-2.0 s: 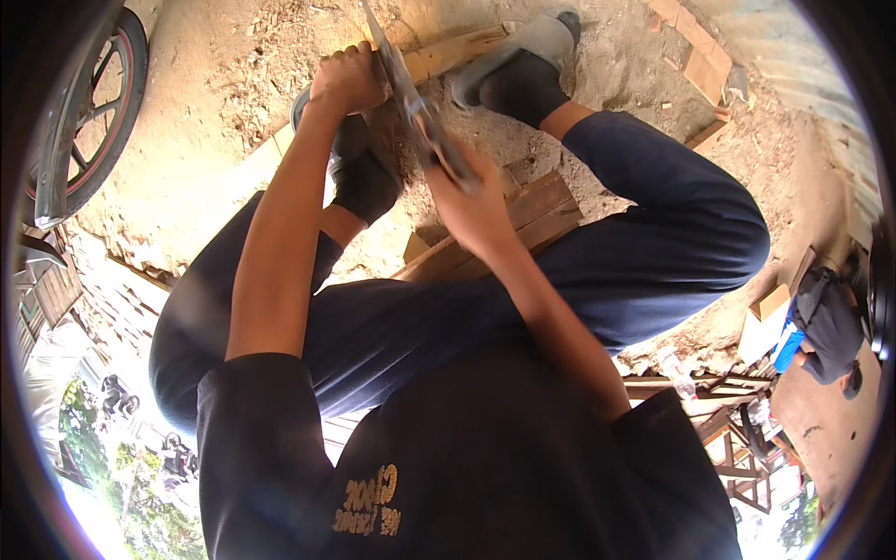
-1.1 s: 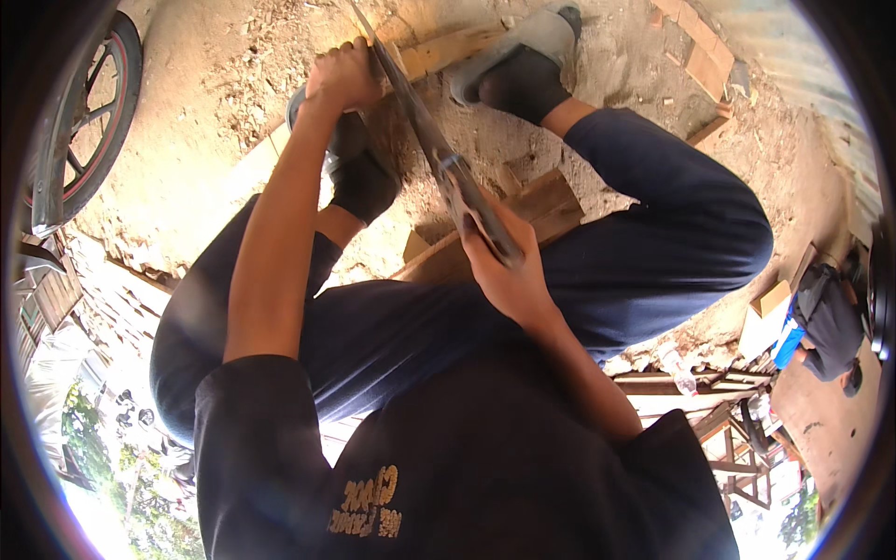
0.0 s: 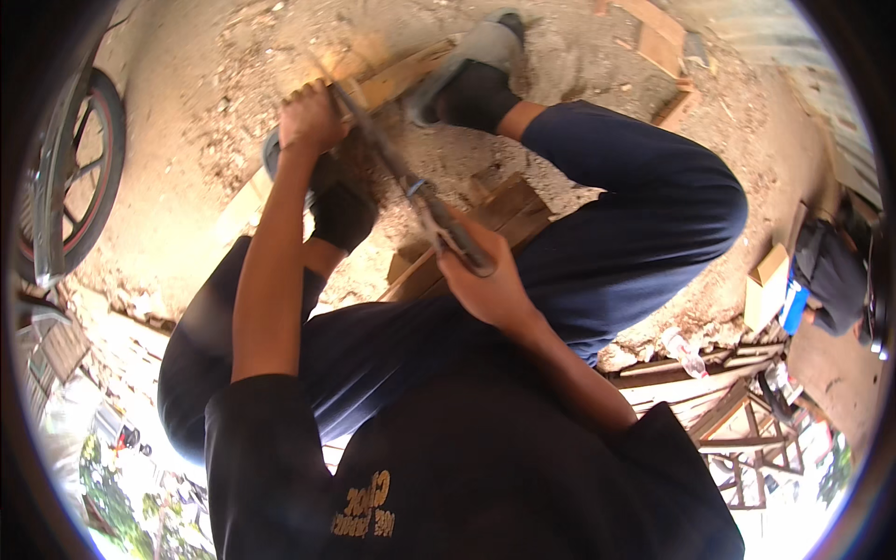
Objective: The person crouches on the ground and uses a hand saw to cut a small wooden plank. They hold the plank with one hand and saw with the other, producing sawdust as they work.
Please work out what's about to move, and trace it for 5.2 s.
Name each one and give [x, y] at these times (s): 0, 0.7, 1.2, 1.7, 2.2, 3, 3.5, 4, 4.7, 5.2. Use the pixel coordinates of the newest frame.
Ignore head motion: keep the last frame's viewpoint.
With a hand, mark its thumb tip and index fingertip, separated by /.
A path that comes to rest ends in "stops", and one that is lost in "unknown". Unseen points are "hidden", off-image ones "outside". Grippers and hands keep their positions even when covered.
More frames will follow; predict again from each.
hand saw: [396, 165] [387, 156] [389, 157] [366, 118] [376, 155] [376, 144] [353, 102] [374, 137] [369, 136] [373, 126]
left hand: [342, 122]/[315, 92] [310, 93]/[307, 107] [317, 91]/[313, 107] [311, 92]/[307, 104] [307, 89]/[299, 103] [311, 88]/[305, 102] stops
right hand: [437, 243]/[429, 192] [434, 237]/[420, 188] [421, 217]/[412, 174] [403, 194]/[387, 159] [408, 225]/[400, 173] [405, 206]/[394, 161] [373, 155]/[365, 123] [402, 192]/[393, 150] [395, 190]/[386, 150] [405, 188]/[393, 151]

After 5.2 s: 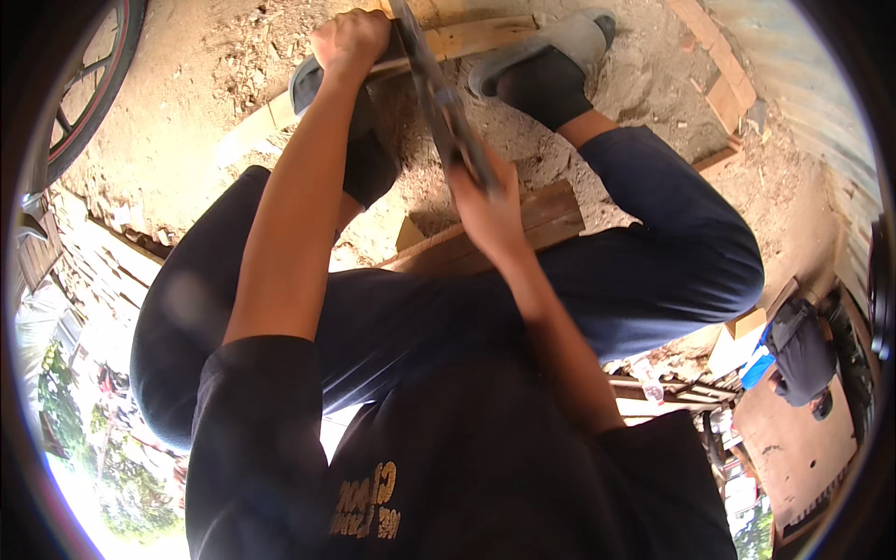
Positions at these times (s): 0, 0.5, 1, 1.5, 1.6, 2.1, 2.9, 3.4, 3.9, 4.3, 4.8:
hand saw: [435, 87] [422, 36] [440, 97] [426, 69] [423, 35] [431, 96] [445, 114] [444, 106] [452, 94] [455, 100] [512, 179]
small wooden block: [395, 42] [391, 45] [394, 48] [393, 44] [394, 44] [391, 47] [382, 46] [382, 46] [374, 48] stops
left hand: [366, 25]/[357, 36] [366, 21]/[359, 34] [372, 19]/[362, 32] [368, 19]/[359, 35] [371, 21]/[361, 38] [364, 12]/[355, 32] [357, 15]/[344, 37] [359, 14]/[342, 35] [355, 14]/[335, 31] stops
right hand: [453, 166]/[449, 120] [438, 106]/[429, 69] [455, 165]/[449, 118] [439, 139]/[439, 90] [433, 122]/[435, 81] [447, 162]/[447, 112] [466, 201]/[465, 154] [454, 192]/[466, 142] [452, 171]/[461, 124] [464, 183]/[466, 145] [519, 259]/[525, 215]

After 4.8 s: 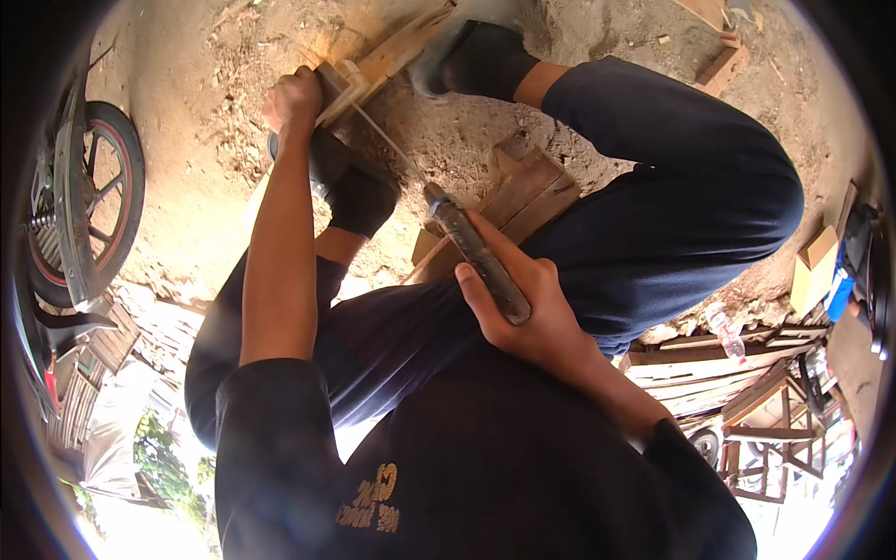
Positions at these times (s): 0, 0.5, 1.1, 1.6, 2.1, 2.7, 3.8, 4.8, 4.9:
hand saw: [417, 174] [377, 135] [403, 172] [411, 170] [374, 112] [399, 157] [431, 175] [454, 208] [446, 197]
right hand: [452, 247]/[450, 201] [414, 209]/[407, 156] [457, 252]/[454, 213] [459, 244]/[451, 208] [416, 187]/[413, 155] [438, 228]/[435, 185] [482, 251]/[478, 223] [508, 305]/[509, 253] [502, 297]/[503, 242]

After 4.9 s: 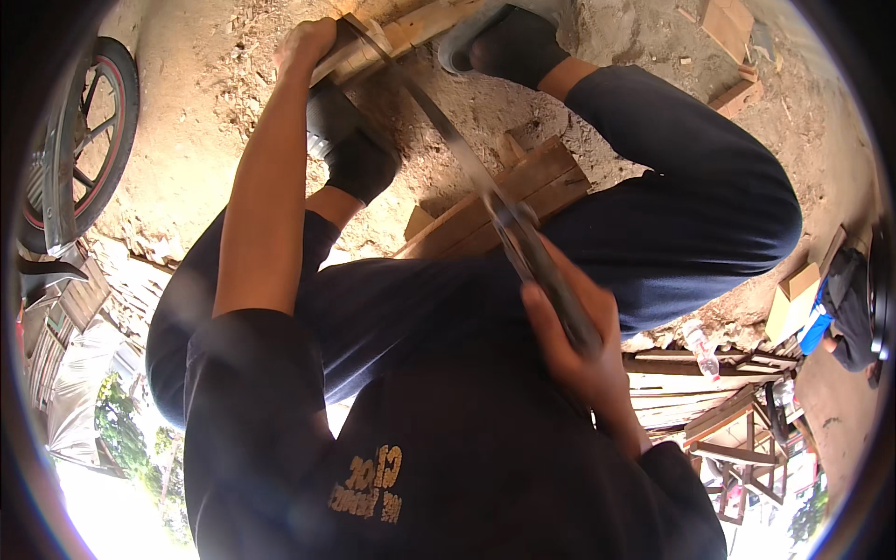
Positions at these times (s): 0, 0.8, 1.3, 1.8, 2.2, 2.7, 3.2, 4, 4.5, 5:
hand saw: [472, 165] [456, 132] [445, 139] [464, 163] [455, 142] [437, 109] [465, 162] [421, 108] [388, 36] [478, 114]
small wooden block: [349, 43] [354, 36] [350, 40] [349, 38] [351, 39] [356, 38] [349, 39] [350, 40] [358, 31] [364, 27]
left hand: [327, 19]/[313, 28] [330, 17]/[316, 24] [327, 17]/[313, 26] [328, 16]/[315, 28] [329, 14]/[314, 27] [331, 12]/[317, 25] [326, 18]/[311, 30] [328, 15]/[311, 30] [334, 13]/[330, 26] [386, 49]/[334, 8]
right hand: [514, 275]/[522, 220] [499, 232]/[504, 182] [494, 252]/[503, 195] [499, 265]/[510, 209] [491, 239]/[499, 184] [484, 218]/[490, 165] [501, 258]/[506, 213] [447, 170]/[451, 141] [430, 100]/[431, 77] [535, 194]/[534, 148]

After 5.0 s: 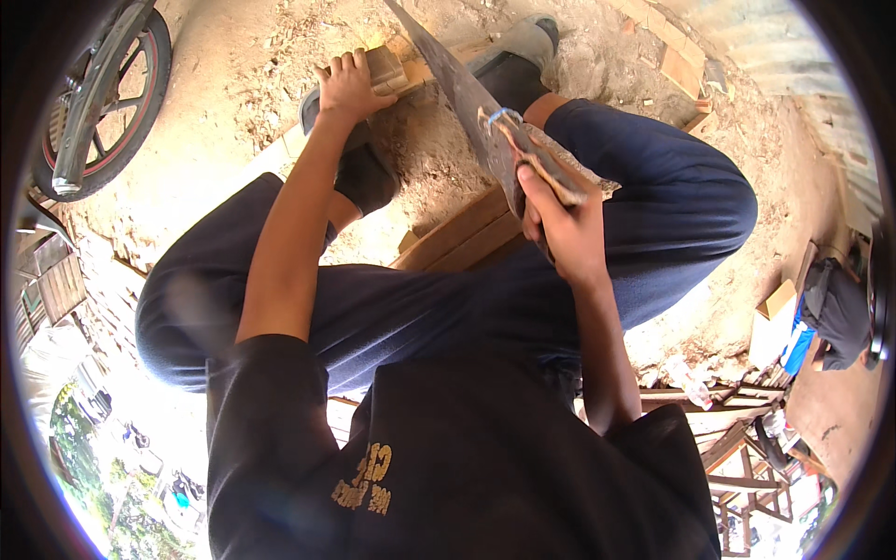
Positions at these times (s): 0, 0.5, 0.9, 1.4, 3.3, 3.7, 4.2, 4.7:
hand saw: [479, 112] [491, 150] [465, 159] [473, 169] [460, 183] [434, 168] [454, 162] [457, 159]
left hand: [395, 91]/[358, 48] [376, 95]/[361, 61] [375, 90]/[352, 64] [368, 89]/[352, 69] [376, 92]/[357, 65] [377, 89]/[360, 60] [372, 96]/[355, 73] [372, 90]/[354, 73]
right hand: [525, 172]/[521, 145] [531, 245]/[534, 208] [506, 258]/[514, 211] [522, 272]/[524, 224] [493, 258]/[497, 219] [453, 271]/[469, 213] [491, 277]/[503, 208] [494, 252]/[504, 188]

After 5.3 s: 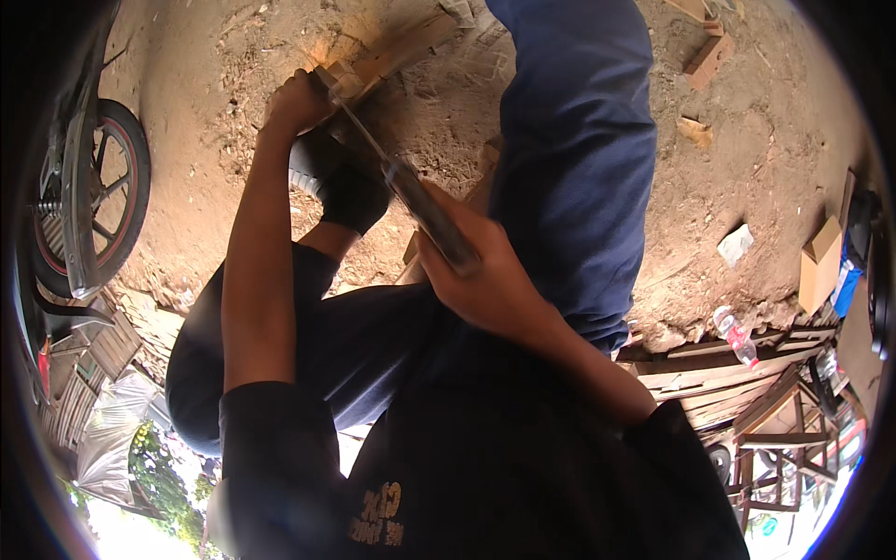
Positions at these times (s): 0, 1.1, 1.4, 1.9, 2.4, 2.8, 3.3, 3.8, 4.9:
hand saw: [384, 158] [369, 141] [358, 109] [369, 140] [378, 150] [383, 167] [412, 194] [406, 186] [391, 170]
small wooden block: [329, 85] [333, 84] [335, 82] [339, 84] [336, 84] [334, 88] [328, 92] [331, 91] [342, 72]
left hand: [334, 104]/[306, 84] [335, 103]/[308, 83] [337, 102]/[311, 84] [344, 101]/[311, 79] [336, 112]/[316, 94] [334, 119]/[308, 93] [321, 125]/[300, 105] [326, 118]/[303, 103] [359, 92]/[317, 70]
right hand: [429, 247]/[422, 186] [408, 213]/[394, 162] [397, 187]/[387, 144] [406, 210]/[398, 158] [420, 222]/[404, 174] [438, 247]/[416, 192] [491, 294]/[472, 229] [485, 287]/[464, 232] [462, 266]/[444, 192]

